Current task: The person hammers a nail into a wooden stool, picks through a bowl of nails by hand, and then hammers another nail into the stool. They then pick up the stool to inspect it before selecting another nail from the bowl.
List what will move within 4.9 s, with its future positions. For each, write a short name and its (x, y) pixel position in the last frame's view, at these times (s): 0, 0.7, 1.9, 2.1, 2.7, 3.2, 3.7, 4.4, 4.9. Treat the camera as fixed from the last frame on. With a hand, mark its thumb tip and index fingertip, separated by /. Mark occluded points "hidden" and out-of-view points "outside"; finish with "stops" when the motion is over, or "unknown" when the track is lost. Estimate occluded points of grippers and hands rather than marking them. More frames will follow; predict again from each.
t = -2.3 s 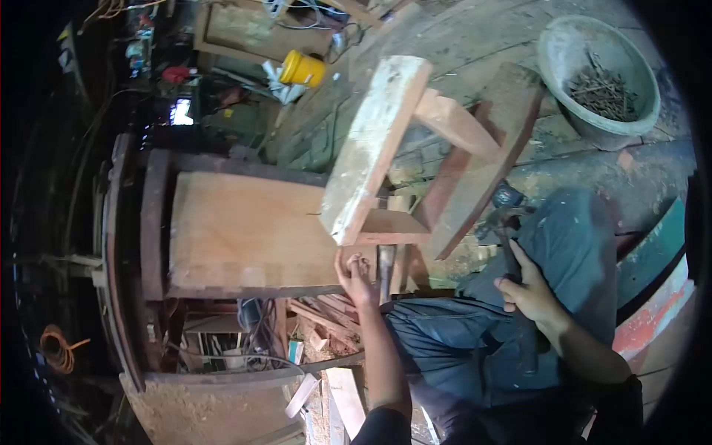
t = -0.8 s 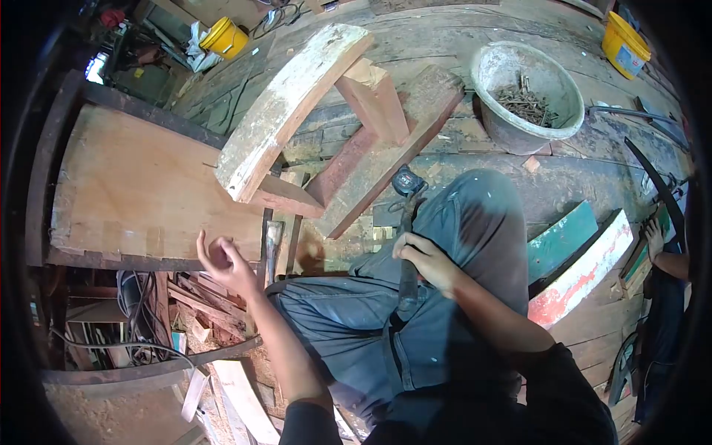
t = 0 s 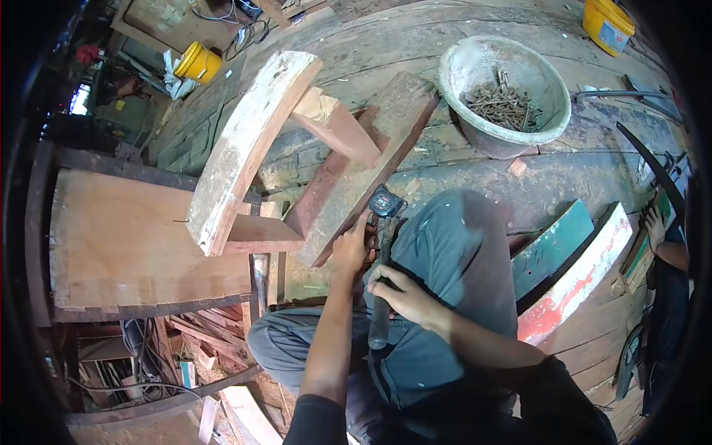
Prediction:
claw hammer: (382, 278) (383, 281) (182, 145) (177, 202) (149, 206) (106, 226) (133, 216) (128, 220) (93, 214)
left hand: (367, 239)/(367, 210) (369, 241)/(361, 217) (183, 222)/(168, 208) (188, 219)/(172, 208) (188, 219)/(170, 212) (189, 219)/(171, 211) (188, 235)/(157, 220) (227, 241)/(163, 227) (225, 242)/(160, 231)
right hand: (368, 287)/(368, 291) (367, 282)/(369, 289) (198, 189)/(202, 146) (190, 217)/(177, 179) (161, 212)/(137, 202) (125, 226)/(90, 219) (149, 228)/(126, 207) (153, 235)/(121, 221) (113, 231)/(83, 206)

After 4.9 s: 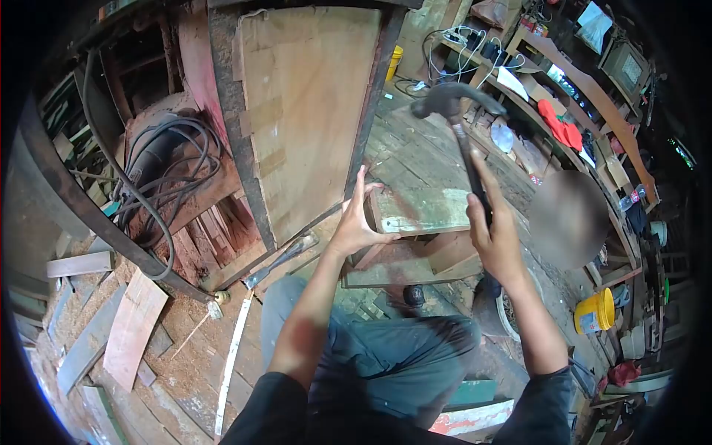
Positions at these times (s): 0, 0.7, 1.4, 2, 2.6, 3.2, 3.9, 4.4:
claw hammer: (471, 169) (441, 203) (498, 152) (458, 170) (423, 217) (449, 213) (439, 247) (438, 327)
right hand: (470, 200)/(474, 155) (451, 224)/(446, 184) (488, 194)/(499, 148) (461, 209)/(459, 167) (431, 235)/(421, 203) (447, 228)/(444, 198) (437, 263)/(448, 230) (429, 333)/(429, 332)

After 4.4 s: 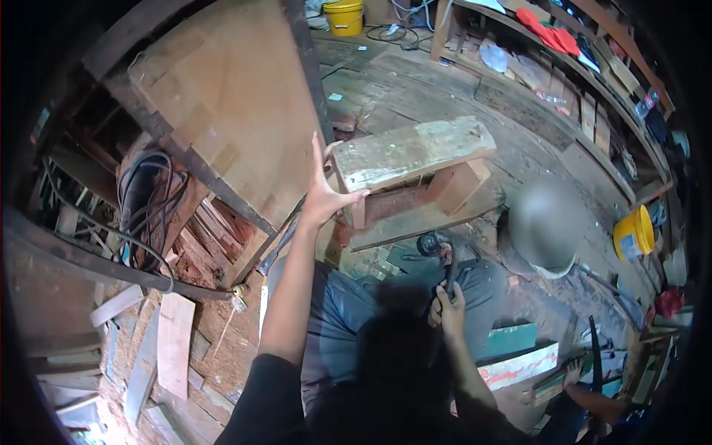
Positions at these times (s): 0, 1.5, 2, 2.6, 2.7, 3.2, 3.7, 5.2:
claw hammer: (449, 278) (439, 284) (438, 285) (434, 291) (435, 290) (434, 289) (433, 286) (418, 287)
wooden stool with white-stained top: (412, 156) (423, 152) (397, 147) (417, 152) (425, 154) (425, 154) (423, 153) (412, 154)
left hand: (370, 194)/(312, 132) (358, 202)/(347, 117) (334, 214)/(320, 130) (347, 206)/(348, 121) (360, 203)/(362, 119) (363, 202)/(328, 122) (367, 190)/(317, 121) (357, 205)/(314, 152)
right hand: (440, 286)/(441, 285) (429, 292)/(432, 282) (429, 291)/(433, 279) (430, 291)/(432, 279) (431, 291)/(432, 279) (426, 292)/(430, 279) (427, 291)/(433, 278) (416, 298)/(428, 279)

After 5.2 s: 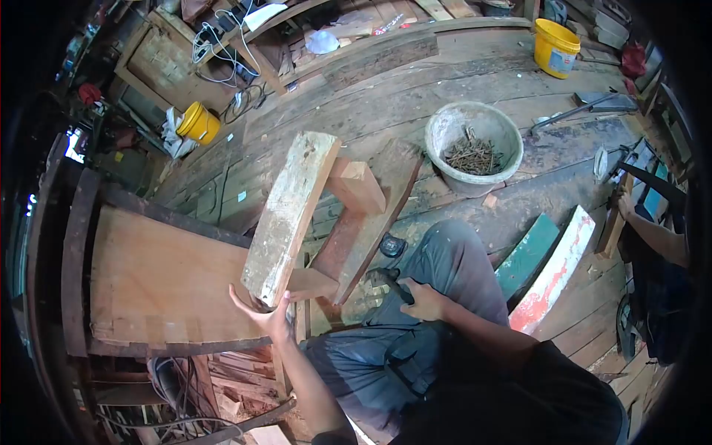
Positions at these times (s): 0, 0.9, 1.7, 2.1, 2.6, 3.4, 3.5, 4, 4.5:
wooden leg block: (357, 186) (357, 185) (378, 178) (372, 181) stops
right hand: (403, 307)/(405, 281) (355, 195)/(364, 168) (366, 182)/(378, 163) stops

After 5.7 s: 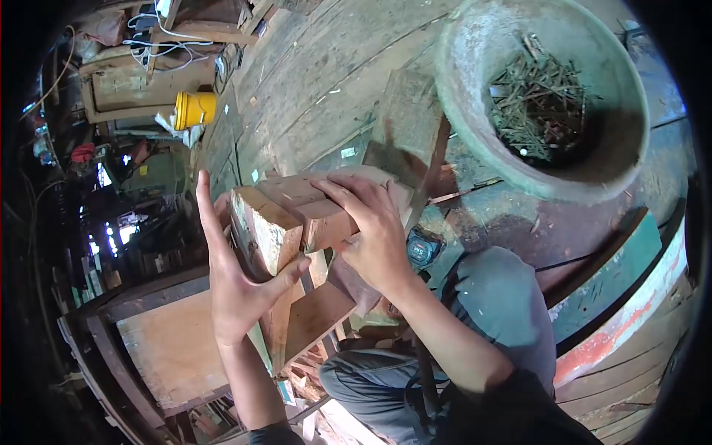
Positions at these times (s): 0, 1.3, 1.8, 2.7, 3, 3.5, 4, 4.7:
wooden stool with white-stained top: (265, 267) (275, 278) (272, 307) (269, 311) (275, 300) (277, 292) (274, 274) (273, 270)
wooden leg block: (332, 206) (338, 225) (336, 223) (335, 231) (335, 225) stops
left hand: (299, 259)/(199, 176) (299, 260)/(223, 160) (309, 265)/(217, 163) (306, 276)/(189, 192) (304, 274)/(202, 195) (306, 277)/(203, 193) (302, 274)/(202, 194) (300, 275)/(202, 196)
right hand: (334, 241)/(320, 181) (332, 243)/(318, 198) (327, 235)/(318, 197) (317, 254)/(315, 182) (318, 246)/(319, 185) (326, 248)/(322, 188) (354, 238)/(353, 162) (350, 237)/(341, 188)

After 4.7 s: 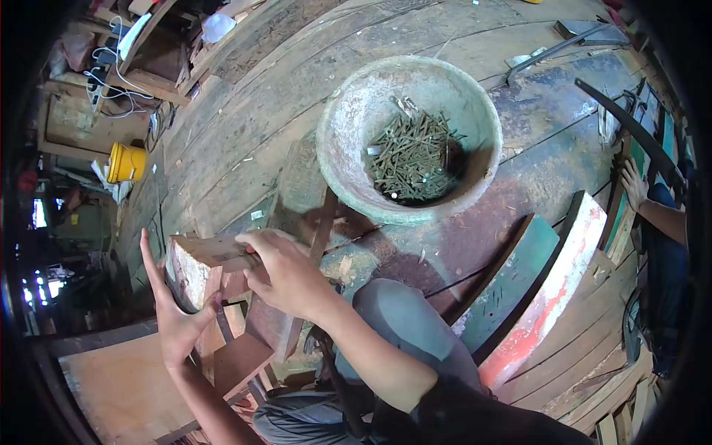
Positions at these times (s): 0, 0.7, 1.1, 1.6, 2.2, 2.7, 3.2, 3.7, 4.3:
wooden leg block: (239, 261) (244, 252) (238, 256) (239, 254) (240, 255) (242, 253) (242, 252) (248, 246) (218, 276)
left hand: (216, 300)/(145, 231) (269, 369)/(220, 332) (392, 182)/(398, 158) (377, 191)/(381, 176) (391, 178)/(395, 159) (386, 175)/(396, 148) (384, 165)/(397, 134) (397, 186)/(414, 130) (392, 169)/(403, 114)
right hand: (253, 271)/(245, 232) (254, 261)/(244, 233) (257, 252)/(259, 231) (265, 243)/(264, 222) (274, 245)/(271, 219) (282, 242)/(279, 216) (282, 241)/(278, 213) (493, 174)/(478, 146) (637, 179)/(630, 159)

